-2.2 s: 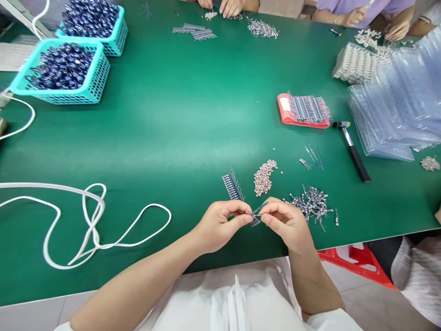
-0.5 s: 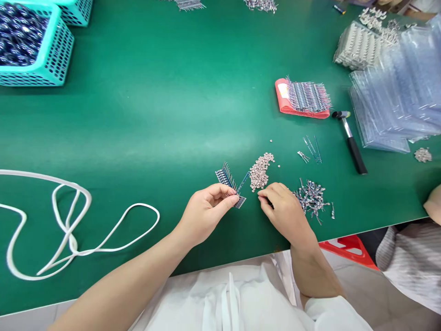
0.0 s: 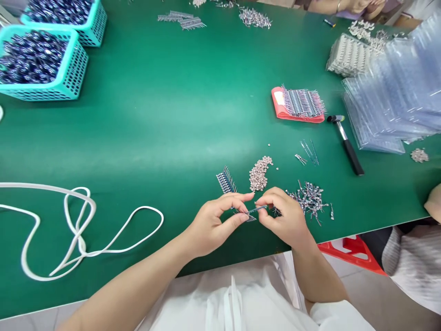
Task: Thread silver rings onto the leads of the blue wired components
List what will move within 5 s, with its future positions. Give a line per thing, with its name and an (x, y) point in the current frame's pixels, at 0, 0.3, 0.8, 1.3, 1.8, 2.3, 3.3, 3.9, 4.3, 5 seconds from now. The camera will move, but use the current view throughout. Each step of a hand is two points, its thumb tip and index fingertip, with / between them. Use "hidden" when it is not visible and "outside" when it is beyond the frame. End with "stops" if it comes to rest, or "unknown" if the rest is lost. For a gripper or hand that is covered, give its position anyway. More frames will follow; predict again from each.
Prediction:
bunch of blue wired components: (250, 213) (253, 216) (249, 210) (252, 211) (252, 211) (254, 215) (256, 224) (256, 224) (256, 225) (245, 206)
left hand: (246, 215)/(247, 218) (249, 220)/(249, 222) (250, 215)/(247, 217) (251, 216)/(249, 217) (251, 214)/(250, 217) (248, 219)/(251, 221) (248, 224)/(252, 225) (247, 222)/(253, 225) (246, 224)/(255, 225) (247, 209)/(242, 211)

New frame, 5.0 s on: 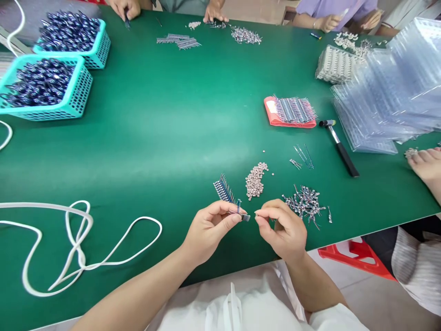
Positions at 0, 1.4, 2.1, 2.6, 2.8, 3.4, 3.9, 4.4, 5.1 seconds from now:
bunch of blue wired components: (240, 212) (242, 212) (243, 213) (243, 214) (243, 216) (243, 219) (244, 221) (244, 225) (244, 219)
left hand: (241, 216)/(237, 217) (241, 219)/(240, 218) (241, 219)/(240, 218) (242, 220)/(241, 219) (244, 220)/(242, 215) (242, 222)/(242, 226) (242, 222)/(242, 229) (243, 225)/(242, 233) (244, 223)/(242, 225)
right hand: (259, 216)/(255, 216) (254, 218)/(250, 217) (253, 218)/(250, 219) (252, 219)/(250, 221) (252, 220)/(250, 223) (250, 226)/(248, 225) (249, 227)/(248, 226) (249, 231)/(248, 229) (252, 227)/(248, 224)

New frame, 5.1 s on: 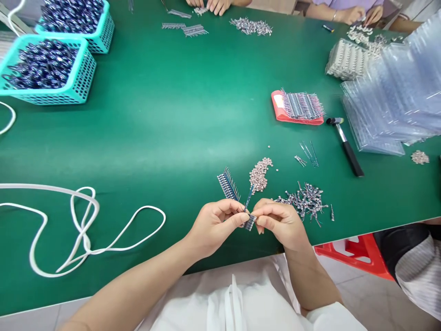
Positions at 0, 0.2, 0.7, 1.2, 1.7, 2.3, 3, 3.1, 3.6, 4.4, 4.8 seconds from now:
bunch of blue wired components: (249, 212) (247, 211) (250, 213) (251, 212) (251, 213) (249, 209) (247, 205) (247, 204) (247, 205) (242, 197) (242, 197)
left hand: (248, 216)/(246, 218) (250, 214)/(246, 215) (247, 214)/(248, 213) (248, 216)/(249, 212) (246, 215)/(248, 219) (245, 212)/(245, 216) (245, 209)/(244, 211) (245, 209)/(244, 211) (244, 209)/(244, 212) (239, 203)/(239, 205) (240, 203)/(238, 204)
right hand: (256, 220)/(252, 217) (258, 220)/(253, 216) (255, 222)/(253, 215) (256, 219)/(254, 215) (258, 218)/(255, 217) (282, 212)/(277, 213) (275, 198)/(277, 206) (275, 198)/(277, 205) (263, 200)/(263, 206) (265, 202)/(260, 203) (264, 203)/(259, 204)

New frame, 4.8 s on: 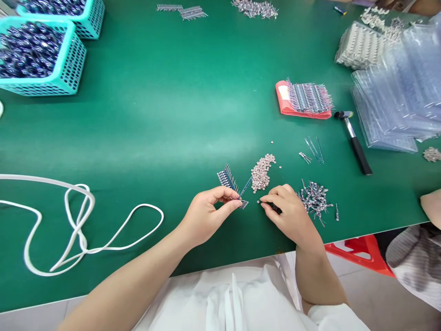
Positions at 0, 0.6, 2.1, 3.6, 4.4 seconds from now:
bunch of blue wired components: (243, 196) (244, 197) (257, 228) (247, 208) (248, 205)
small silver ring: (258, 201) (258, 203) (261, 207) (264, 212) (255, 210)
left hand: (240, 202)/(239, 203) (242, 202)/(240, 204) (251, 226)/(255, 229) (250, 211)/(245, 211) (248, 212)/(244, 211)
right hand: (266, 202)/(261, 203) (263, 202)/(258, 205) (266, 210)/(264, 210) (265, 213)/(264, 214) (259, 213)/(257, 212)

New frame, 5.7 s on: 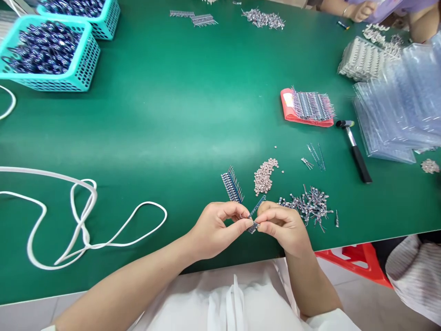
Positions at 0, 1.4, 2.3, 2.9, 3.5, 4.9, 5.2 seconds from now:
bunch of blue wired components: (254, 218) (256, 212) (257, 232) (245, 198) stops
left hand: (252, 221)/(249, 227) (254, 221)/(251, 217) (254, 234)/(254, 240) (243, 203)/(241, 207) stops
right hand: (257, 226)/(256, 224) (262, 217)/(262, 217) (264, 230)/(260, 232) (268, 202)/(259, 199) (265, 199)/(257, 198) (261, 199)/(256, 199) (263, 198)/(260, 203)

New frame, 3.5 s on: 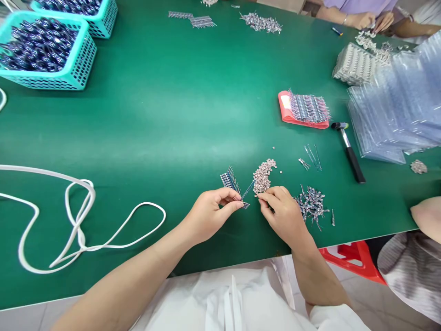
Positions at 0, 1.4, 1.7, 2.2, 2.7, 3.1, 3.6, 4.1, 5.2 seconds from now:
bunch of blue wired components: (245, 198) (245, 198) (246, 199) (256, 220) (256, 222) (251, 217) (253, 219) (251, 215) (253, 216)
left hand: (242, 202)/(241, 207) (243, 202)/(241, 206) (243, 202)/(242, 206) (252, 224)/(254, 225) (253, 225)/(254, 227) (254, 223)/(255, 222) (255, 223)/(253, 225) (255, 221)/(251, 222) (252, 219)/(249, 222)
right hand: (263, 199)/(256, 198) (260, 199)/(255, 199) (262, 198)/(258, 202) (264, 211)/(262, 212) (265, 210)/(264, 209) (267, 212)/(267, 211) (267, 210)/(264, 209) (265, 208)/(261, 207) (263, 209)/(260, 208)

